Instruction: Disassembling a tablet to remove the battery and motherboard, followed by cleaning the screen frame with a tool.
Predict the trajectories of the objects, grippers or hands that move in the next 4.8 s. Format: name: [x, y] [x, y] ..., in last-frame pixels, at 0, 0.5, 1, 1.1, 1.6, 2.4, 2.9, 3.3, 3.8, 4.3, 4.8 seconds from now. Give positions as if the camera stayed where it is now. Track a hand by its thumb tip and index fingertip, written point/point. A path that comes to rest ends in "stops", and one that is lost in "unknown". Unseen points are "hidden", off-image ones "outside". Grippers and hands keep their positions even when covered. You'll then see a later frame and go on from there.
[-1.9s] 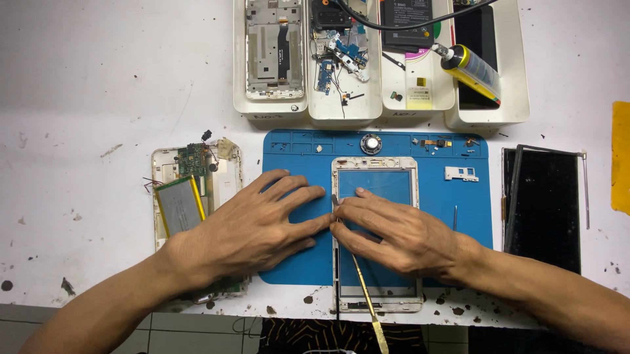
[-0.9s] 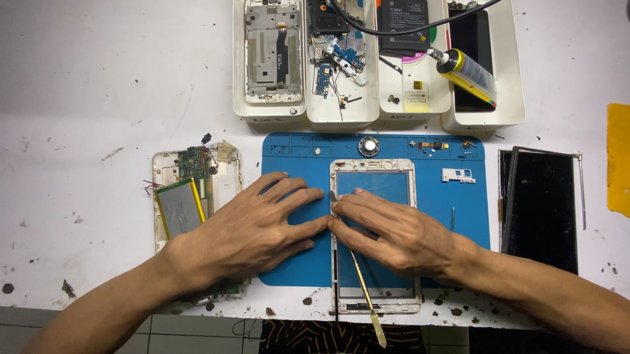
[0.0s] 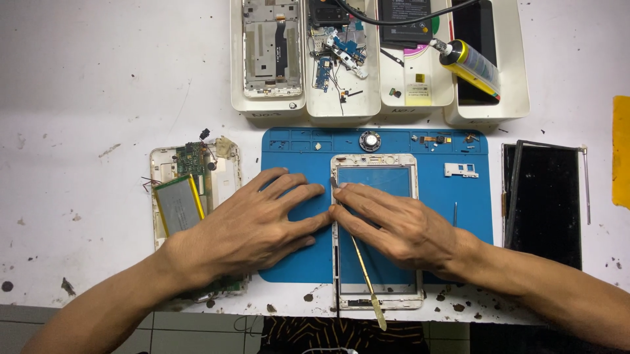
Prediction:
gold metal pry tool: [359, 254] [358, 250] [358, 250] [358, 242] [361, 238] [359, 237] [359, 239] [360, 236] [421, 141] [474, 127] [542, 135]
left hand: [314, 238]/[327, 214] [314, 238]/[329, 212] [314, 239]/[330, 212] [315, 239]/[330, 213] [314, 240]/[331, 214] [314, 240]/[331, 214] [314, 240]/[331, 214] [314, 240]/[331, 214] [314, 243]/[333, 215] [324, 256]/[340, 223] [347, 239]/[328, 218]
right hand: [350, 221]/[333, 208] [350, 219]/[331, 204] [350, 217]/[333, 203] [351, 216]/[333, 202] [352, 209]/[335, 193] [351, 208]/[336, 192] [351, 209]/[335, 193] [352, 208]/[335, 190] [382, 160]/[367, 151] [404, 149]/[392, 139] [454, 157]/[442, 149]

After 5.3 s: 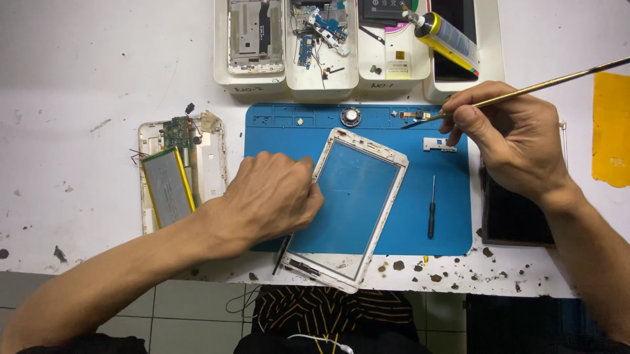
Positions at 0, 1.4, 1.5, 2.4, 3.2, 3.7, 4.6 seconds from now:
gold metal pry tool: [522, 92] [462, 104] [450, 106] [419, 110] [417, 110] [432, 114] [436, 222]
white tablet screen frame: [345, 209] [285, 191] stops
left hand: [309, 184]/[289, 194] [293, 152]/[312, 148] [298, 155]/[314, 148] [335, 236]/[357, 179] [337, 236]/[353, 177] [337, 234]/[353, 177] [343, 231]/[353, 172]
right hand: [458, 114]/[446, 109] [411, 150]/[412, 129] [401, 151]/[401, 129] [379, 157]/[379, 121] [375, 159]/[382, 143] [379, 154]/[390, 141] [390, 199]/[378, 184]

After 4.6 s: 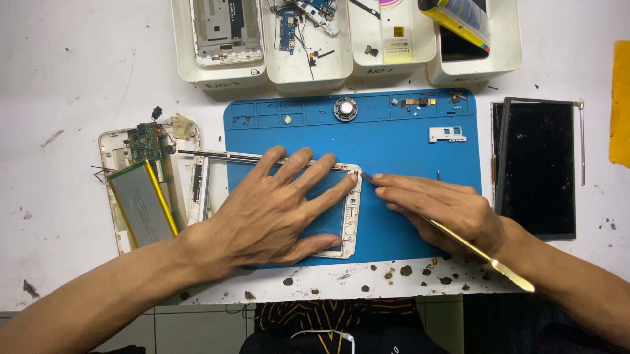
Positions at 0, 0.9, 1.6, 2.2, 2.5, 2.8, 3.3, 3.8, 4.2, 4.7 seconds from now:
gold metal pry tool: [448, 232] [426, 244] [429, 240] [428, 236] [470, 223] [435, 196] [438, 189] hidden hidden hidden
right hand: [394, 207]/[380, 191] [400, 219]/[374, 197] [407, 222]/[374, 195] [405, 215]/[374, 194] [421, 194]/[407, 174] [452, 212]/[428, 183] [388, 182]/[372, 152] [389, 192]/[367, 161] [389, 196]/[366, 162] [395, 198]/[367, 165]

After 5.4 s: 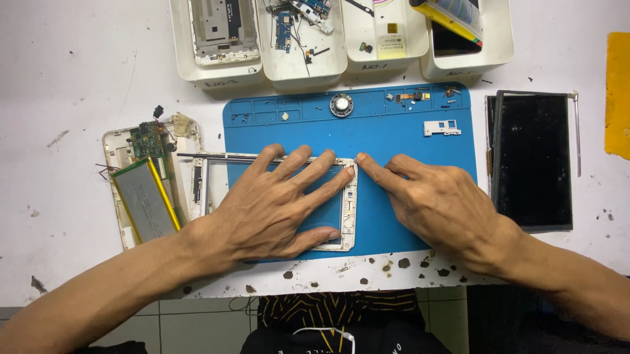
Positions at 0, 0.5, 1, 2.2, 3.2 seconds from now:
left hand: [339, 235]/[348, 171] [339, 237]/[348, 171] [339, 236]/[348, 172] [331, 237]/[331, 173] [330, 236]/[332, 173]
right hand: [394, 184]/[361, 155] [388, 169]/[359, 154] [385, 170]/[358, 152] [371, 163]/[356, 151] [372, 164]/[350, 151]

